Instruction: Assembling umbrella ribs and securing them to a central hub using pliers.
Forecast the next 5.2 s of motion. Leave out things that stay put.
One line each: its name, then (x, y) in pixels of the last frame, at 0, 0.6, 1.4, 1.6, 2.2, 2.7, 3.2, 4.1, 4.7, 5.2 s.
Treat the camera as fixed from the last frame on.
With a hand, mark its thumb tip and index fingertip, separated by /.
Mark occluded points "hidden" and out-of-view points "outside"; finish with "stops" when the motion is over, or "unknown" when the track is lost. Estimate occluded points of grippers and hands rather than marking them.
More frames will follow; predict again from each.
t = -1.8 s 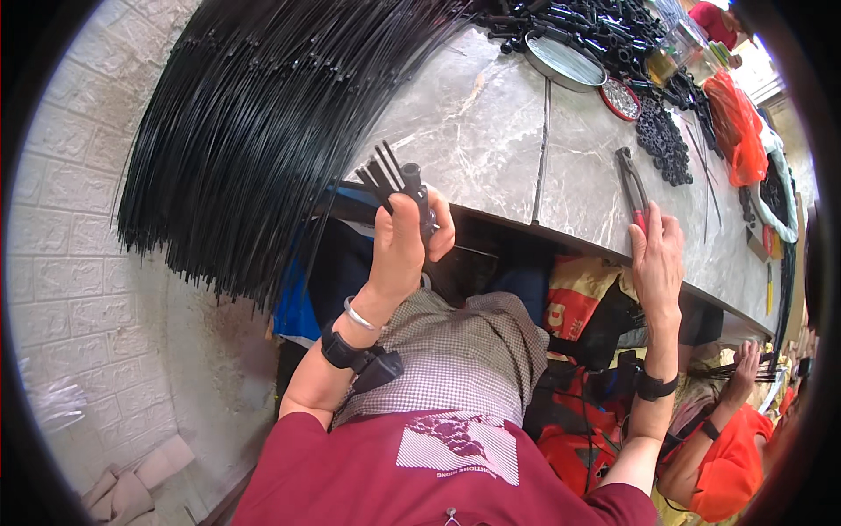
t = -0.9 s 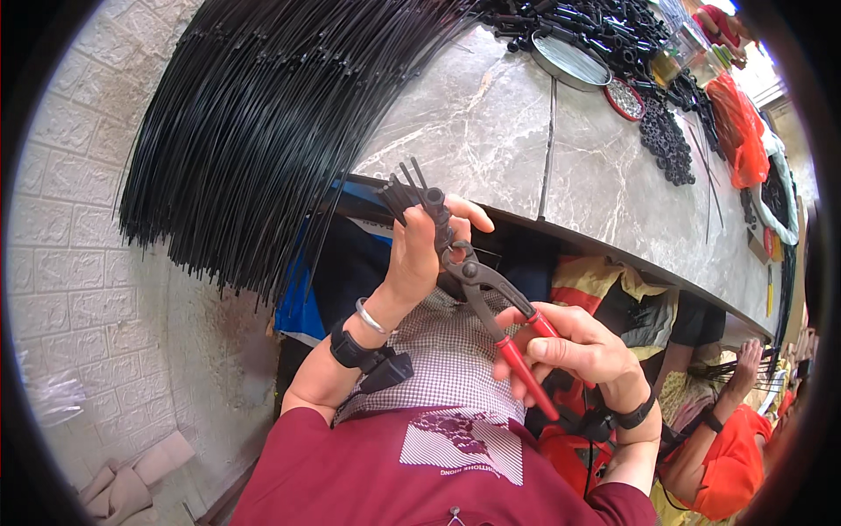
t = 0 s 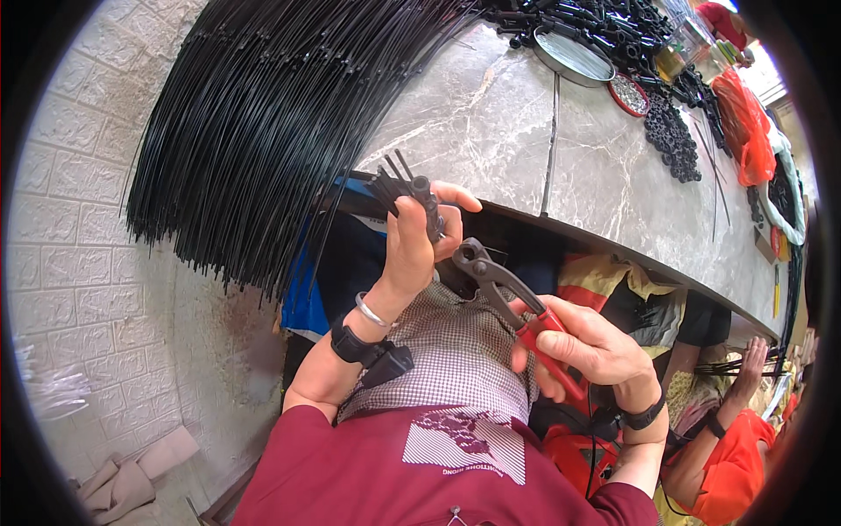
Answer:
red-handled pliers: (516, 305) (503, 297) (653, 209) (657, 216) stops
bundle of black umbrella ribs: (423, 213) (438, 218) (353, 313) (375, 302) (397, 338) (706, 286) (581, 368) (560, 282) (588, 294) (610, 293)
left hand: (391, 201)/(469, 212) (421, 210)/(481, 228) (84, 381)/(117, 326) unknown
right hand: (544, 331)/(514, 307) (524, 337)/(514, 338) (656, 240)/(671, 213) (573, 396)/(562, 374) (616, 298)/(536, 268) unknown

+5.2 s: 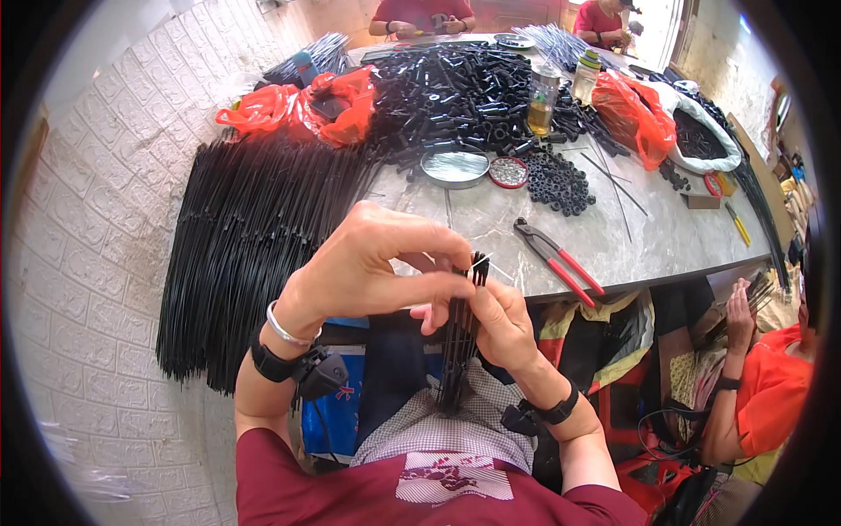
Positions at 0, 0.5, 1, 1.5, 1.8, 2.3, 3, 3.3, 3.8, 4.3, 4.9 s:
bundle of black umbrella ribs: (460, 337) (468, 338) (467, 335) (461, 332) (461, 330) (462, 333) (449, 320) (451, 326) (451, 328) (445, 323) (444, 319)
left hand: (457, 278)/(464, 260) (473, 276)/(477, 262) (479, 275)/(487, 257) (470, 266)/(462, 241) (458, 265)/(462, 238) (458, 267)/(471, 238) (448, 272)/(454, 245) (447, 291)/(451, 262) (446, 295)/(447, 265) (436, 284)/(437, 255) (432, 282)/(433, 253)
right hand: (481, 291)/(438, 290) (479, 282)/(456, 283) (481, 281)/(465, 277) (477, 279)/(461, 269) (478, 282)/(459, 273) (471, 284)/(454, 278) (495, 290)/(488, 249) (581, 220)/(580, 209) (569, 217)/(569, 209) (578, 222)/(576, 227) (576, 238)/(577, 225)

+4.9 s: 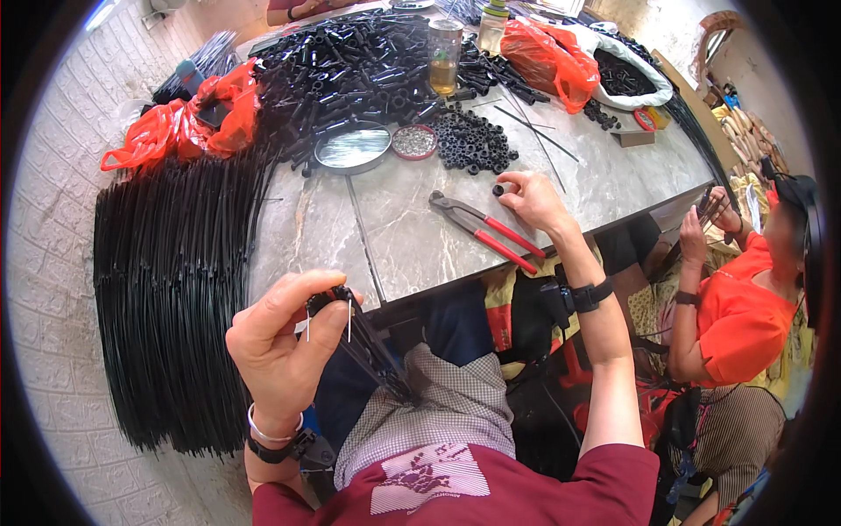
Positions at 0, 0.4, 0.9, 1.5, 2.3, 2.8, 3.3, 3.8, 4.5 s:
bundle of black umbrella ribs: (367, 350) (365, 348) (368, 339) (358, 374) (350, 360) (350, 354) (353, 348) (353, 354) (334, 348)
small black plastic hub: (498, 191) (471, 207) (359, 276) (340, 268) (323, 264) (326, 273) (313, 272) (300, 286) (291, 286)
left hand: (341, 310)/(333, 276) (355, 303)/(347, 271) (362, 257)/(356, 222) (346, 291)/(345, 239) (321, 282)/(323, 240) (325, 289)/(330, 249) (310, 285)/(328, 254) (295, 292)/(320, 266) (280, 298)/(315, 273)
right hand: (503, 199)/(502, 183) (498, 200)/(507, 191) (384, 293)/(357, 250) (385, 281)/(357, 250) (351, 281)/(342, 264) (350, 290)/(354, 266) (345, 309)/(353, 289) (332, 314)/(344, 298) (336, 331)/(326, 303)

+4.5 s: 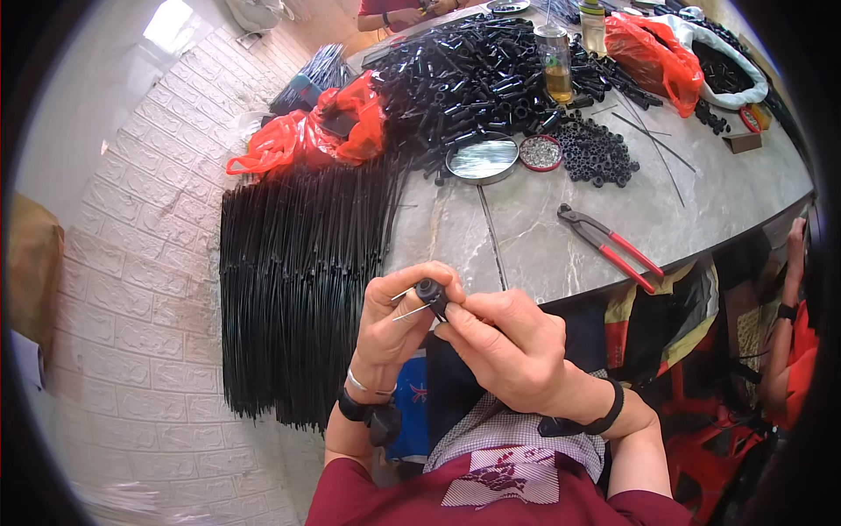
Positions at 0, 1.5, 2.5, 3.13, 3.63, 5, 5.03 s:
bundle of black umbrella ribs: (460, 348) (475, 352) (478, 356) (480, 359) (469, 359) (444, 348) (452, 347)
small black plastic hub: (427, 289) (450, 262) (455, 270) (464, 270) (446, 272) (436, 318) (447, 316)
left hand: (417, 300)/(450, 279) (450, 275)/(461, 241) (465, 294)/(441, 247) (470, 293)/(470, 256) (465, 290)/(460, 256) (379, 331)/(467, 233) (391, 332)/(471, 235)
right hand: (463, 333)/(458, 307) (474, 297)/(473, 286) (481, 297)/(474, 279) (477, 310)/(478, 285) (475, 311)/(471, 292) (506, 325)/(514, 267) (502, 327)/(508, 272)

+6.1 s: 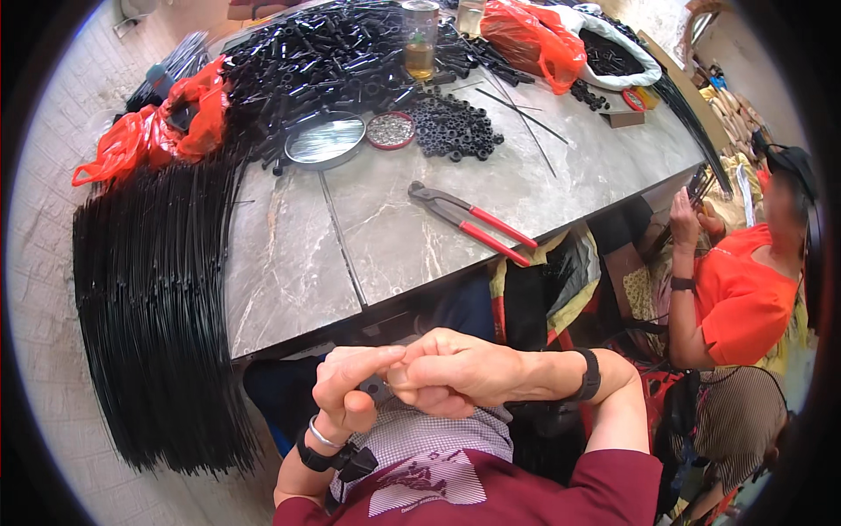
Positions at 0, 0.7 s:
red-handled pliers: (470, 220) (435, 272)
bundle of black umbrella ribs: (377, 392) (327, 352)
left hand: (360, 409)/(397, 342) (266, 315)/(334, 304)
right hand: (401, 377)/(419, 399) (462, 298)/(451, 272)

